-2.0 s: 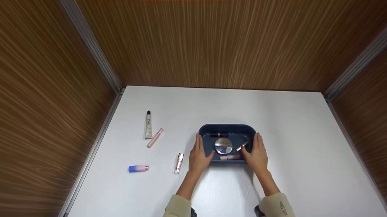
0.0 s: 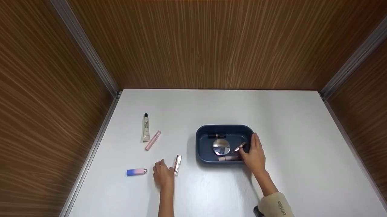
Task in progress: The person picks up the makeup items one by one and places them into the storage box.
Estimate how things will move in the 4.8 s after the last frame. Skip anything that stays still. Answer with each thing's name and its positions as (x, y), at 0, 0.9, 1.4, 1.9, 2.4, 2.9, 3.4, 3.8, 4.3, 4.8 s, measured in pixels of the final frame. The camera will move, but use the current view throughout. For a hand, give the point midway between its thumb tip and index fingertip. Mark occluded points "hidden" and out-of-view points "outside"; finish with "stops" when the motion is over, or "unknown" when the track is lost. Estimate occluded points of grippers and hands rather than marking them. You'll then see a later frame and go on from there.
metallic rose-gold lipstick: (177, 165) (177, 165) (178, 165) (178, 165) (178, 164) (178, 164) (179, 162) (180, 161) (181, 158) (184, 156)
left hand: (170, 162) (177, 159) (181, 165) (180, 166) (180, 165) (180, 164) (181, 163) (182, 161) (183, 159) (186, 158)

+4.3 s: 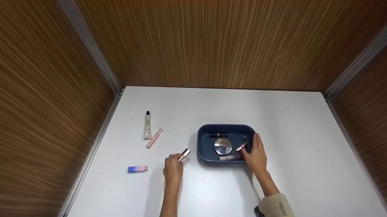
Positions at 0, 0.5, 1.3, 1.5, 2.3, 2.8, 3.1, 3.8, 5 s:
metallic rose-gold lipstick: (183, 157) (186, 154) (195, 153) (198, 151) (211, 150) (217, 150) (220, 150) (223, 150) (218, 153)
left hand: (184, 158) (188, 156) (196, 153) (199, 151) (211, 150) (217, 150) (219, 150) stops

